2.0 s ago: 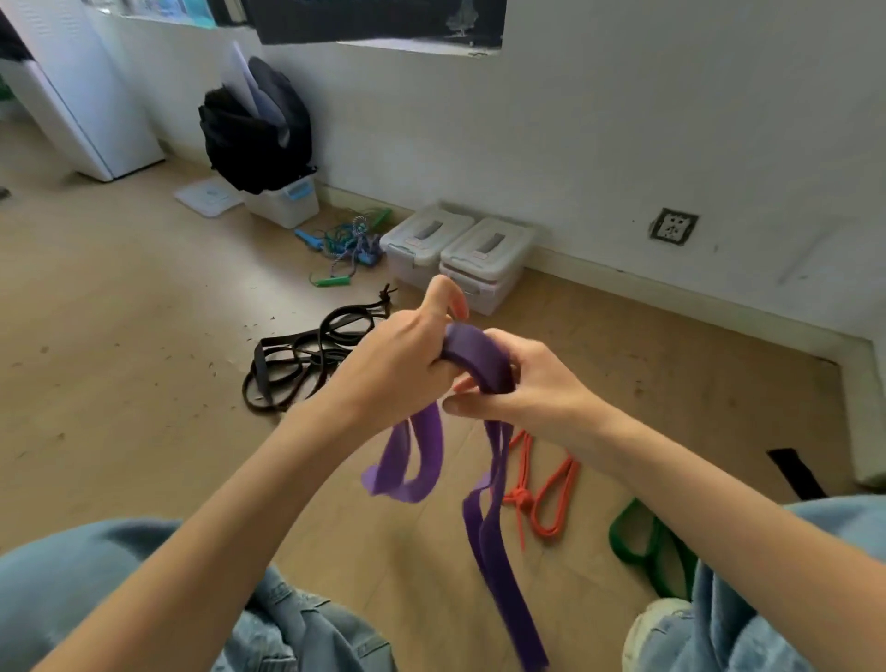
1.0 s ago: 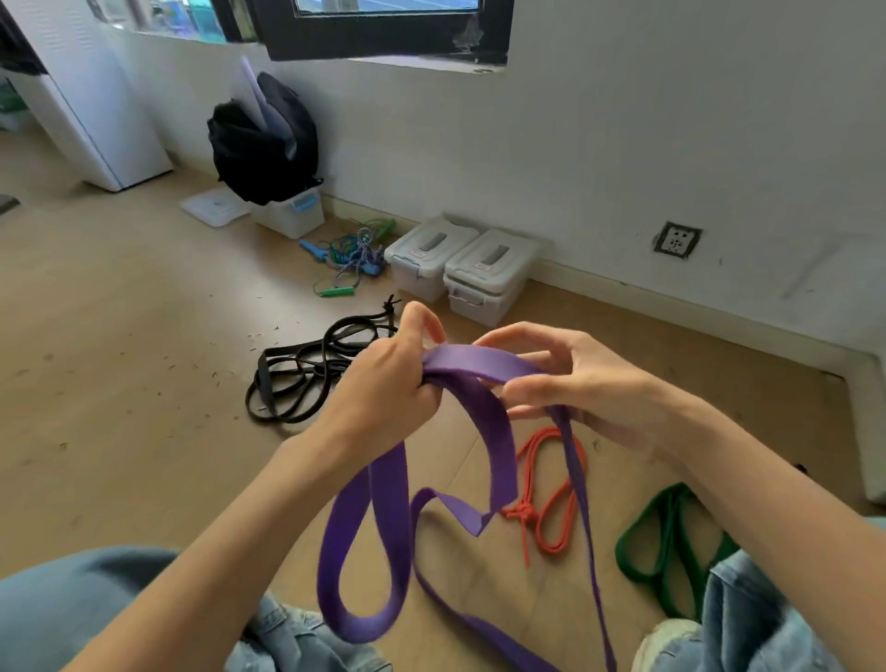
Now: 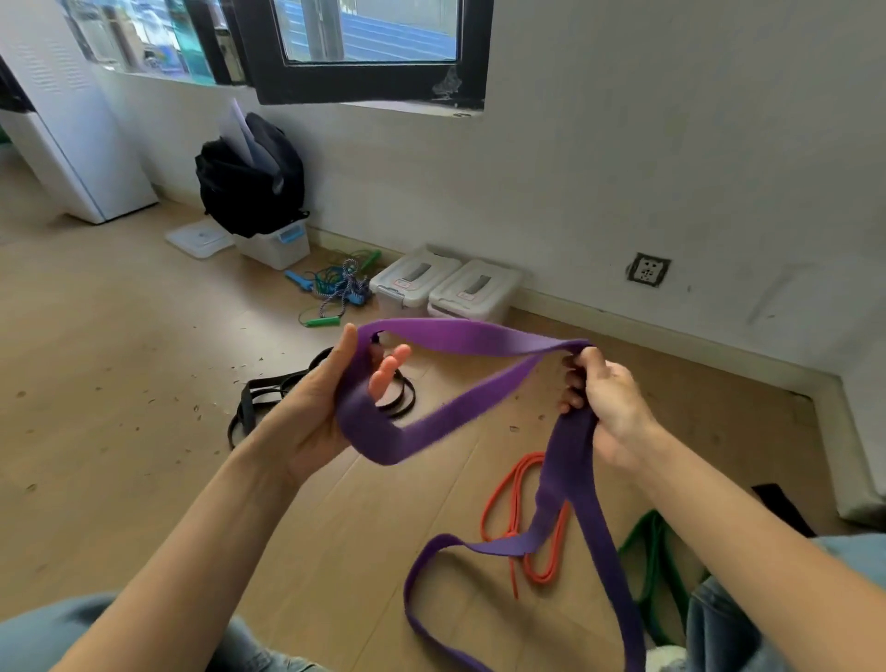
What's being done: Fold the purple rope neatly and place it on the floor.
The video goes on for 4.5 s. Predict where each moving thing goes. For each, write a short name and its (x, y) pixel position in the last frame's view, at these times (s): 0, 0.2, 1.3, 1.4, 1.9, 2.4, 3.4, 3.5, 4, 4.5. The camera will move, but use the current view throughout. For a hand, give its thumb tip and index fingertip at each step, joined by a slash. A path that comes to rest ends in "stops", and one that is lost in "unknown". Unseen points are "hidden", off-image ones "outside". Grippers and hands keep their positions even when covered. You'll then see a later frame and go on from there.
purple resistance band: (570, 436) (586, 444) (464, 357) (467, 378) (432, 358) (418, 323) (414, 355) (411, 349) (412, 343) (419, 359)
left hand: (371, 333)/(399, 352) (400, 362)/(444, 421) (373, 447)/(378, 430) (365, 495)/(373, 467) (434, 392)/(431, 362) (404, 431)/(406, 415) (421, 388)/(421, 360) (418, 382)/(417, 356) (399, 368)/(403, 360) (419, 376)/(420, 350)
right hand: (572, 355)/(564, 362) (590, 354)/(576, 365) (517, 416)/(534, 410) (502, 395)/(508, 374) (465, 452)/(467, 429) (459, 409)/(469, 385) (430, 425)/(434, 384) (424, 441)/(424, 393) (442, 385)/(450, 350) (438, 416)/(435, 386)

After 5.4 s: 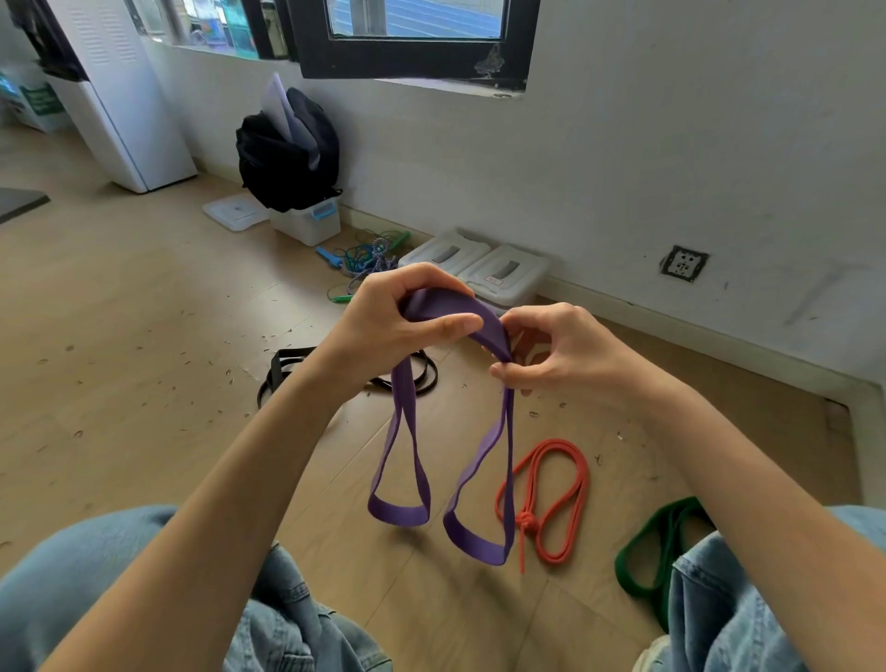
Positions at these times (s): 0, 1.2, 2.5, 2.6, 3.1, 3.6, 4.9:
purple resistance band: (457, 306) (461, 360) (485, 373) (483, 373) (559, 303) (504, 313) (443, 425)
left hand: (480, 321)/(477, 291) (461, 400)/(462, 387) (487, 380)/(478, 356) (477, 375)/(468, 352) (483, 430)/(486, 421) (478, 399)/(461, 390) (420, 455)/(394, 420)
right hand: (485, 370)/(480, 342) (536, 305)/(538, 280) (472, 450)/(464, 374) (471, 431)/(471, 398) (560, 323)/(574, 309) (524, 330)/(521, 326) (465, 403)/(455, 385)

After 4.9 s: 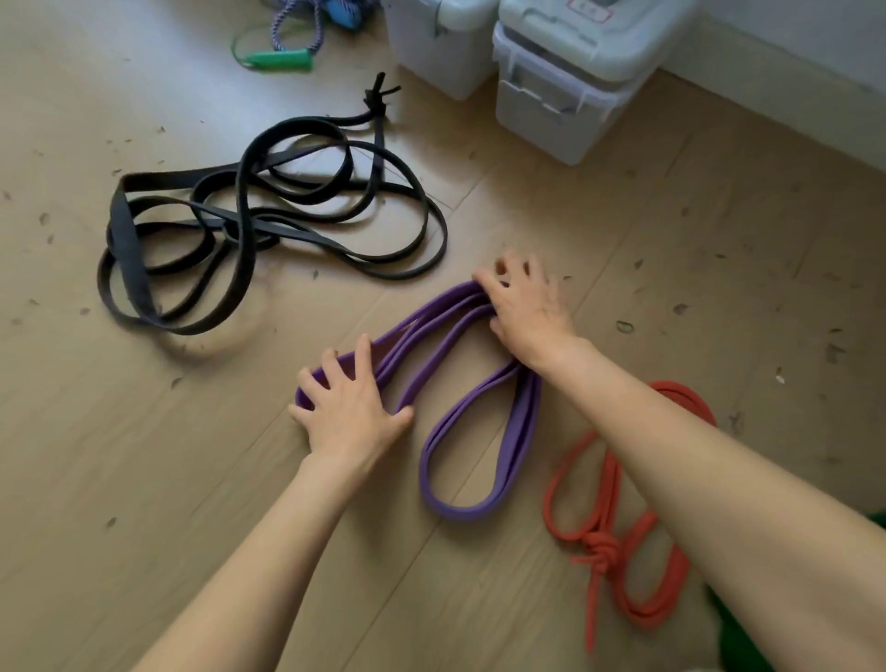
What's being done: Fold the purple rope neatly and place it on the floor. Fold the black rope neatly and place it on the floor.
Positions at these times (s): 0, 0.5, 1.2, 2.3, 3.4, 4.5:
purple resistance band: (457, 353) (463, 372) (475, 384) (468, 388) (452, 427) (452, 427)
thin black knotted band: (346, 208) (346, 208) (346, 208) (346, 208) (325, 217) hidden
left hand: (412, 405)/(361, 335) (416, 427)/(386, 354) (421, 422)/(400, 389) (385, 361)/(358, 303) (225, 333)/(213, 291) unknown
right hand: (501, 304)/(482, 266) (487, 291)/(476, 271) (547, 300)/(550, 291) (497, 378)/(563, 353) (409, 197)/(394, 188) unknown

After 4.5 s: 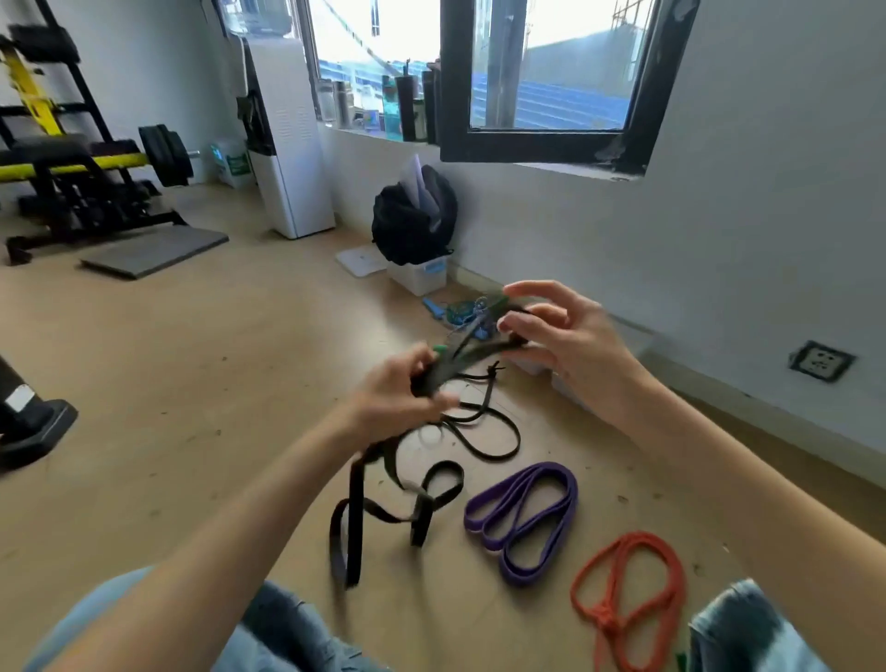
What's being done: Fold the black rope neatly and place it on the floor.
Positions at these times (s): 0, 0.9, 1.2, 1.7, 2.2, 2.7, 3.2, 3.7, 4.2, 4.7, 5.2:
wide black resistance band: (429, 377) (470, 391) (506, 426) (468, 342) (496, 396) (486, 370) (468, 370) (474, 426) (466, 420) (449, 395) (437, 377)
left hand: (461, 400)/(452, 376) (485, 402)/(493, 396) (509, 428)/(503, 415) (451, 334)/(449, 322) (486, 412)/(488, 419) (446, 347)/(464, 331) (436, 422)/(447, 433) (453, 418)/(468, 406) (415, 396)/(428, 389) (418, 410)/(414, 404) (424, 387)/(408, 379)
right hand: (505, 321)/(499, 301) (544, 399)/(550, 355) (505, 443)/(507, 447) (555, 438)/(574, 433) (493, 411)/(492, 415) (525, 453)/(512, 409) (520, 407)/(516, 399) (503, 491)/(505, 480) (538, 485)/(533, 463) (514, 446)/(511, 439) (489, 466)/(486, 460)

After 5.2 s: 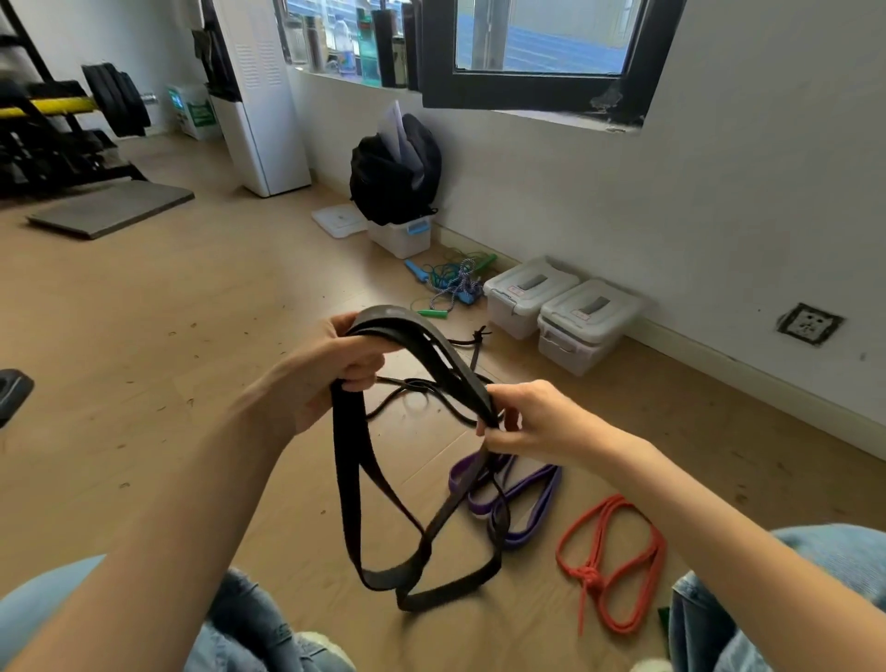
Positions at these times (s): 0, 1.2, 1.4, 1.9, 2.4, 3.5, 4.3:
wide black resistance band: (422, 339) (435, 318) (430, 308) (446, 294) (442, 293) (457, 372) (460, 405)
left hand: (407, 351)/(389, 342) (454, 333)/(448, 327) (458, 367)/(460, 334) (479, 346)/(476, 326) (486, 349)/(483, 337) (459, 432)/(454, 432) (476, 419)/(466, 424)
right hand: (479, 436)/(476, 430) (451, 333)/(446, 314) (428, 323)/(434, 309) (438, 308)/(437, 282) (438, 301)/(435, 276) (459, 386)/(465, 378) (460, 466)/(445, 434)

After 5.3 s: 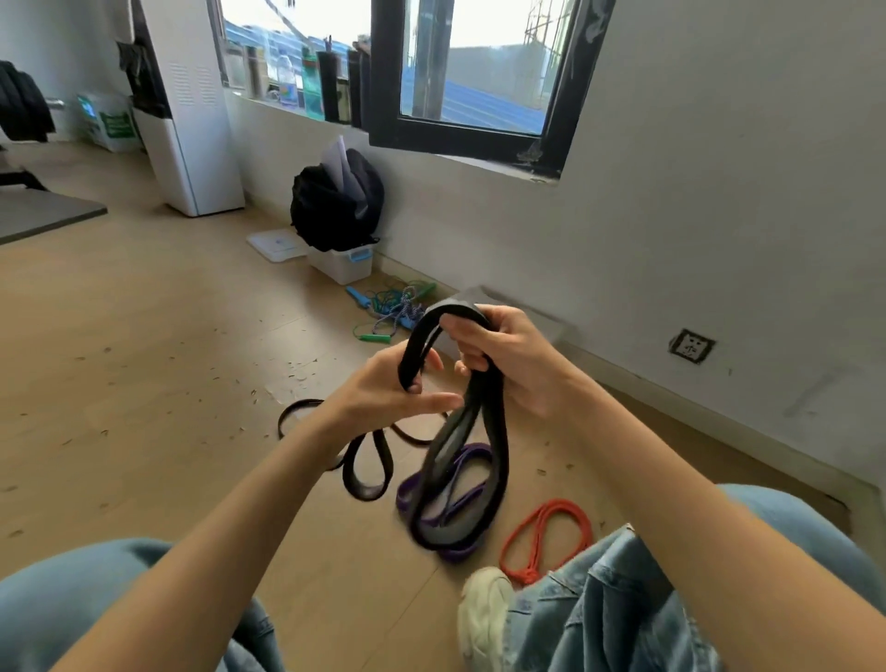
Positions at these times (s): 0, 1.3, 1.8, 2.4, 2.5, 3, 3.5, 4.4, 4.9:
wide black resistance band: (450, 313) (367, 437) (370, 449) (369, 449) (370, 449) (361, 438) (359, 441) (362, 448) (366, 446)
thin black knotted band: (312, 406) (312, 406) (312, 406) (312, 406) (312, 406) (312, 406) (312, 406) (312, 406) (371, 339)
left hand: (458, 401)/(444, 373) (341, 441)/(343, 440) (348, 456)/(344, 440) (341, 459)/(337, 437) (343, 460)/(336, 440) (330, 466)/(321, 438) (334, 451)/(322, 437) (347, 443)/(339, 420) (383, 456)/(372, 425)
right hand: (441, 320)/(438, 331) (384, 426)/(389, 424) (405, 421)/(398, 413) (403, 421)/(401, 406) (398, 423)/(402, 408) (377, 490)/(353, 454) (356, 490)/(346, 464) (407, 428)/(396, 401) (405, 333)/(403, 328)

